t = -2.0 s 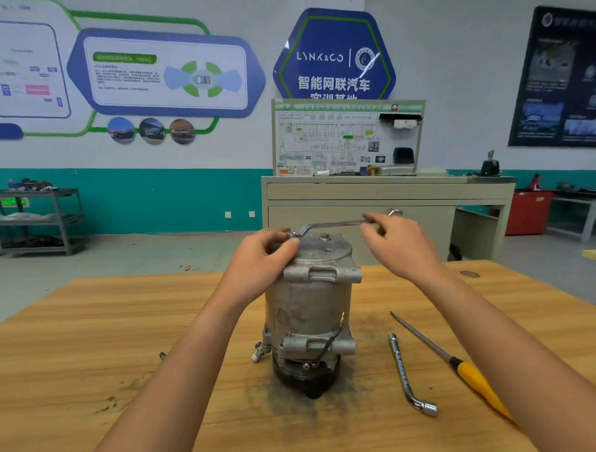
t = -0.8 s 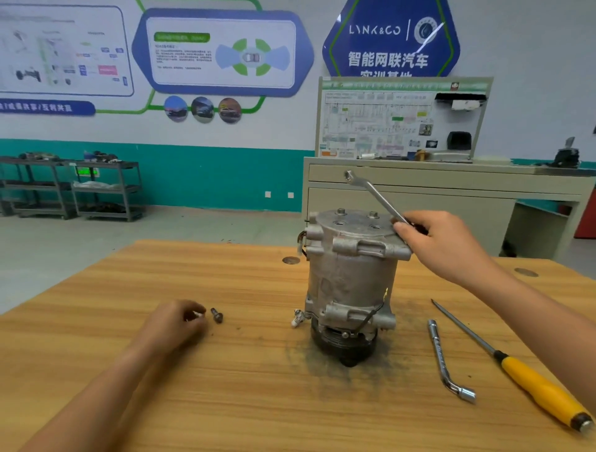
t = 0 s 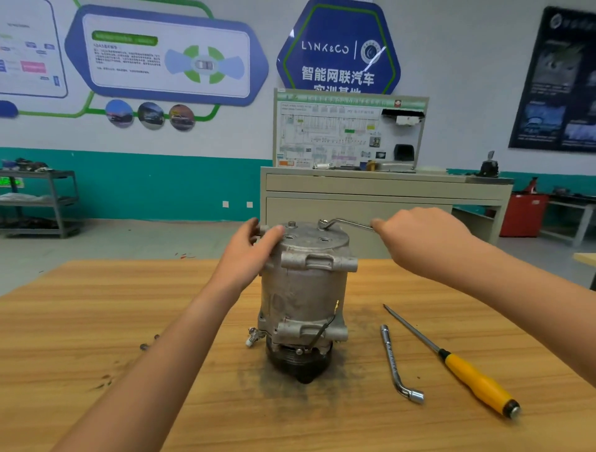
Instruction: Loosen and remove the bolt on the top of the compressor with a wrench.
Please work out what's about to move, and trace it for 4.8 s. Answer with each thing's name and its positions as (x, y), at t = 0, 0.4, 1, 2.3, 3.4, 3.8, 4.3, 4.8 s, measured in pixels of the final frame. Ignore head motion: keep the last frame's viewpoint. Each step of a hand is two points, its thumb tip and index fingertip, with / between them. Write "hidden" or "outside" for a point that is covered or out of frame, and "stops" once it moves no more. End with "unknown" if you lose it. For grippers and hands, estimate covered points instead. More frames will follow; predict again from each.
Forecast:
silver offset ring wrench: (365, 226) (355, 218) (352, 223) (231, 196) (322, 217) (335, 213) (351, 209) (294, 218)
left hand: (280, 222)/(257, 210) (274, 224)/(266, 217) (277, 228)/(259, 217) (263, 227)/(278, 218) (264, 227)/(275, 217) (259, 237)/(260, 222) (264, 231)/(264, 217) (258, 236)/(263, 230)
right hand: (391, 228)/(372, 221) (390, 211)/(391, 224) (362, 228)/(379, 236) (215, 200)/(232, 175) (261, 198)/(277, 185) (270, 269)/(276, 239) (354, 181)/(368, 184) (188, 218)/(196, 220)

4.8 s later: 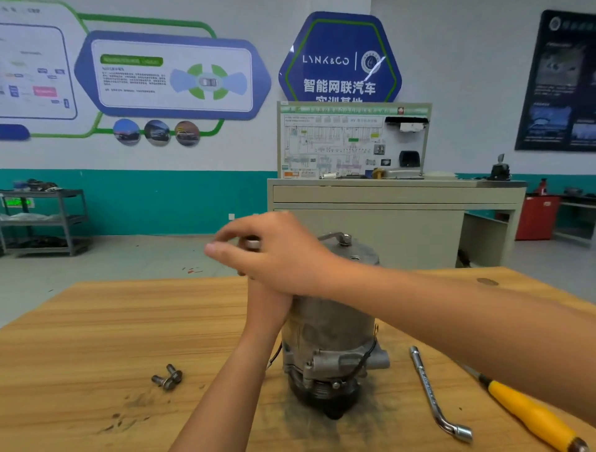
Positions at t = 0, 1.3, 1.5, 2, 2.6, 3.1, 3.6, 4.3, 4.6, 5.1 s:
silver offset ring wrench: (321, 238) (332, 251) (408, 241) (342, 225) (412, 236) (408, 240) (404, 243) (312, 228) (404, 246) (347, 224)
left hand: (276, 255)/(281, 249) (283, 248)/(285, 241) (284, 248)/(286, 235) (283, 247)/(286, 232) (283, 247)/(289, 235) (285, 248)/(293, 236) (285, 248)/(288, 234) (278, 248)/(285, 239) (281, 246)/(288, 234) (279, 246)/(294, 234)
right hand: (205, 242)/(213, 244) (285, 261)/(296, 270) (429, 226)/(414, 235) (320, 212)/(327, 226) (475, 219)/(457, 213) (252, 217)/(274, 205) (466, 238)/(443, 231) (204, 274)/(209, 207) (424, 241)/(412, 221) (337, 208)/(342, 207)

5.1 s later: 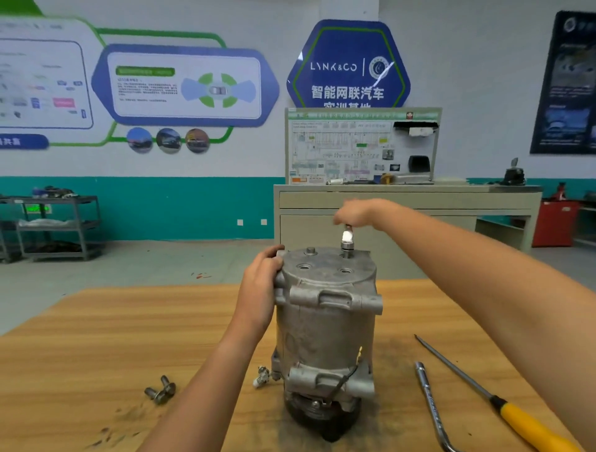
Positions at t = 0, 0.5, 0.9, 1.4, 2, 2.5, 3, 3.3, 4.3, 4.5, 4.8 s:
silver offset ring wrench: (348, 232) (371, 259) (360, 228) (357, 228) (353, 228) (346, 252) (357, 225) (243, 221) (393, 231) (399, 233) (427, 174)
grey metal compressor: (326, 339) (326, 339) (324, 339) (319, 353) (324, 337) (325, 340) (324, 336) (323, 337) (327, 341) stops
left hand: (274, 256)/(290, 244) (275, 255)/(290, 243) (276, 255)/(290, 243) (291, 257)/(299, 248) (278, 254)/(289, 240) (290, 269)/(299, 259) (283, 254)/(291, 243) (284, 257)/(298, 250) (275, 257)/(289, 243) (278, 256)/(291, 242) (341, 222)/(347, 194)
right hand: (338, 216)/(343, 215) (388, 281)/(365, 286) (351, 202)/(368, 210) (242, 302)/(246, 258) (318, 207)/(335, 211) (323, 278)/(313, 287) (346, 218)/(351, 227) (243, 224)/(256, 233) (424, 218)/(412, 218) (420, 238)/(420, 228) (442, 202)/(439, 208)

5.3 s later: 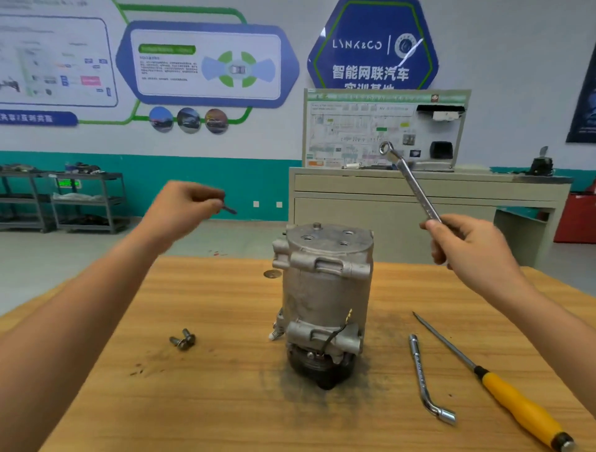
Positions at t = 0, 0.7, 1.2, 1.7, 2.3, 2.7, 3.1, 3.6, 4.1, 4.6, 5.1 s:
silver offset ring wrench: (419, 194) (396, 227) (367, 226) (356, 224) (358, 221) (335, 207) (286, 215) (368, 213) (370, 216) (372, 219) (314, 221)
steel flange bolt: (226, 208) (169, 344) stops
left hand: (221, 202)/(224, 192) (216, 278)/(212, 266) (304, 227)/(289, 216) (303, 232)/(275, 215) (292, 235)/(290, 220) (290, 233)/(295, 217) (286, 237)/(297, 231) (291, 233)/(298, 220) (293, 230)/(303, 221) (293, 231)/(299, 217) (296, 230)/(298, 214)
right hand: (427, 217)/(419, 231) (414, 233)/(410, 239) (394, 221)/(380, 221) (369, 221)/(365, 219) (383, 204)/(400, 225) (314, 186)/(326, 188) (193, 246)/(220, 208) (418, 183)/(413, 212) (221, 211)/(235, 170) (418, 214)/(418, 200) (244, 204)/(264, 183)

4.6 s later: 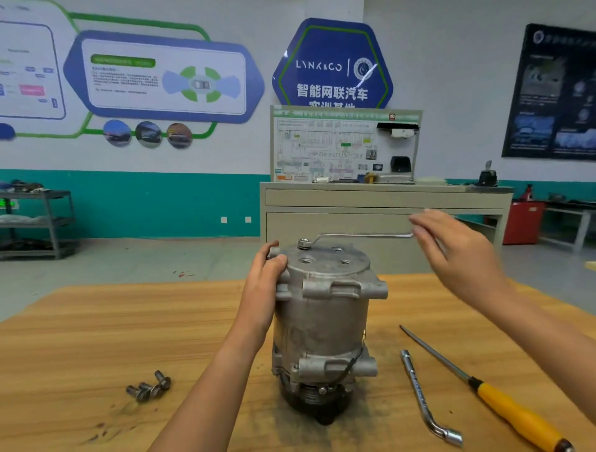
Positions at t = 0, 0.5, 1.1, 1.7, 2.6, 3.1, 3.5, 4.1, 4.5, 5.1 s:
silver offset ring wrench: (363, 236) (300, 239) (364, 237) (279, 220) (322, 219) (357, 257) (332, 220) (328, 250) (318, 221) (334, 244)
right hand: (411, 229)/(408, 215) (224, 224)/(244, 201) (410, 220)/(403, 229) (204, 201)/(223, 203) (313, 197)/(323, 202) (295, 244)/(286, 263) (344, 197)/(350, 210) (358, 224)/(328, 226) (313, 202)/(328, 200) (376, 207)/(350, 226)

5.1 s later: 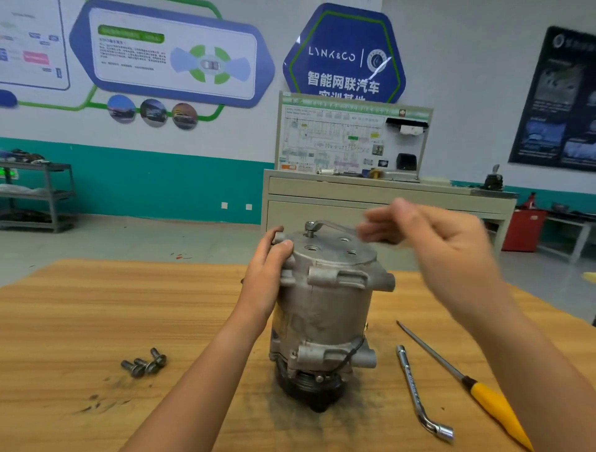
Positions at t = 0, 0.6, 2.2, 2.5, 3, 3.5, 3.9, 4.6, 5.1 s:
silver offset ring wrench: (346, 232) (251, 189) (373, 230) (336, 209) (177, 198) (369, 219) (312, 212) (371, 233) (311, 214)
right hand: (395, 196)/(364, 215) (229, 200)/(248, 195) (426, 212)/(404, 219) (342, 186)/(355, 206) (157, 224)/(169, 193) (416, 207)/(408, 219) (286, 192)/(294, 197) (375, 245)/(378, 206) (276, 193)/(292, 201)

